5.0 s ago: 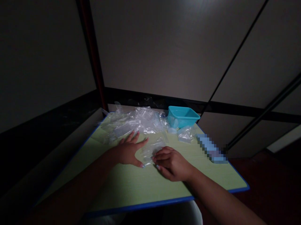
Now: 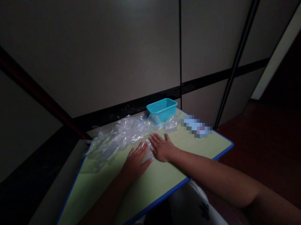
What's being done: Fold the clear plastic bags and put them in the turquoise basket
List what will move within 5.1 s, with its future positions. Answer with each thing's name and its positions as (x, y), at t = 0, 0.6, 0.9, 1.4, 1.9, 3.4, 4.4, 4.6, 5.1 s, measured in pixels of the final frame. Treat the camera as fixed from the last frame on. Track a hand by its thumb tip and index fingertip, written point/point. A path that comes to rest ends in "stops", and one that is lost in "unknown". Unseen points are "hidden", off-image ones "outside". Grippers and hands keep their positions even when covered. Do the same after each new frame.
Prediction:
small clear plastic bag: (149, 152) (148, 152) (147, 157) (144, 160) (144, 159) (146, 155) (148, 151) stops
left hand: (150, 159)/(149, 145) (145, 167)/(147, 151) (150, 173)/(154, 156) (149, 177)/(154, 159) (140, 158)/(143, 149) (144, 163)/(145, 148) (149, 162)/(151, 156) (148, 162)/(151, 156) (147, 160)/(149, 153)

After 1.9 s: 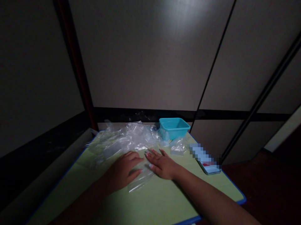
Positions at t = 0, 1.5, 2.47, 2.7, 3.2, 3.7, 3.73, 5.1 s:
small clear plastic bag: (143, 174) (146, 170) (151, 167) (150, 167) (149, 167) (149, 164) (149, 164) (151, 160)
left hand: (141, 171)/(146, 163) (142, 178)/(147, 161) (147, 180)/(152, 174) (146, 179)/(151, 173) (147, 176)/(150, 169) (144, 175)/(152, 159) (144, 174)/(152, 159) (144, 169)/(151, 157)
right hand: (150, 167)/(145, 155) (155, 175)/(150, 157) (166, 148)/(161, 145) (164, 152)/(158, 148) (157, 158)/(152, 160) (159, 156)/(155, 157) (160, 156)/(155, 157) (163, 152)/(157, 152)

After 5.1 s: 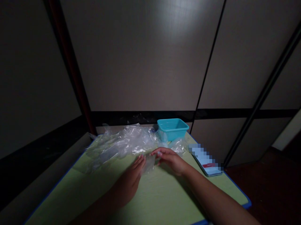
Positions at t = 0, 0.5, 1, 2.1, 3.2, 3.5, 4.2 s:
small clear plastic bag: (148, 163) (136, 161) (140, 167) (145, 164) (145, 165) (149, 170) (152, 181)
left hand: (141, 173)/(148, 159) (136, 159)/(143, 158) (140, 164)/(146, 162) (144, 165)/(146, 162) (145, 165)/(146, 159) (146, 171)/(149, 163) (146, 177)/(147, 170)
right hand: (159, 154)/(153, 155) (157, 154)/(155, 153) (151, 165)/(150, 163) (150, 161)/(154, 163) (152, 160)/(152, 157) (161, 148)/(156, 150) (157, 169)/(162, 167)

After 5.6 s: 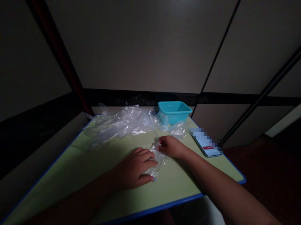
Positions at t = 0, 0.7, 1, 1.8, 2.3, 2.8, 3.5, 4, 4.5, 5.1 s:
small clear plastic bag: (156, 161) (156, 161) (157, 160) (155, 160) (156, 159) (158, 157) stops

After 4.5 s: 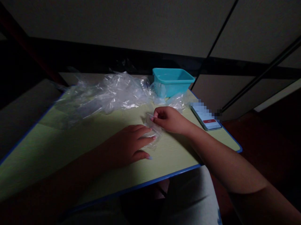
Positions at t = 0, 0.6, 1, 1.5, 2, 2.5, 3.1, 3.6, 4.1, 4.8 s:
small clear plastic bag: (153, 131) (154, 131) (153, 133) (150, 133) (149, 134) (149, 136) (146, 135) stops
left hand: (150, 157)/(155, 139) (150, 158)/(156, 139) (150, 157)/(156, 140) (148, 161)/(153, 141) (143, 164)/(152, 143) (143, 166)/(154, 146) (134, 136)/(133, 143) (140, 139)/(143, 130) (140, 142)/(146, 130) (139, 140)/(146, 128)
right hand: (152, 120)/(157, 122) (151, 121)/(156, 124) (149, 124)/(155, 127) (147, 125)/(148, 129) (148, 126)/(140, 121) (147, 128)/(143, 126) (148, 127)/(150, 127) (148, 129)/(150, 128) (149, 121)/(151, 120) (184, 90)/(192, 82)

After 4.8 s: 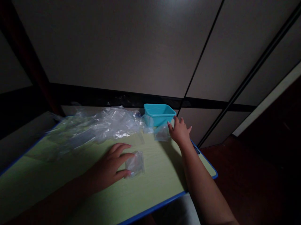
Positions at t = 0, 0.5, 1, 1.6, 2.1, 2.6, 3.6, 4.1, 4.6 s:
small clear plastic bag: (135, 164) (134, 165) (133, 164) (136, 166) (135, 167) (135, 167) (129, 167) (132, 165) (132, 167)
left hand: (128, 170)/(135, 157) (129, 174)/(135, 158) (131, 174)/(135, 156) (128, 180)/(132, 154) (130, 184)/(140, 164) (129, 195)/(143, 173) (123, 207)/(136, 175) (122, 208)/(137, 175) (130, 165)/(136, 148)
right hand: (168, 122)/(174, 116) (139, 171)/(130, 150) (135, 174)/(130, 152) (143, 157)/(134, 144) (144, 158)/(134, 143) (143, 158)/(132, 148) (134, 174)/(124, 153) (135, 166)/(128, 152) (131, 180)/(130, 150)

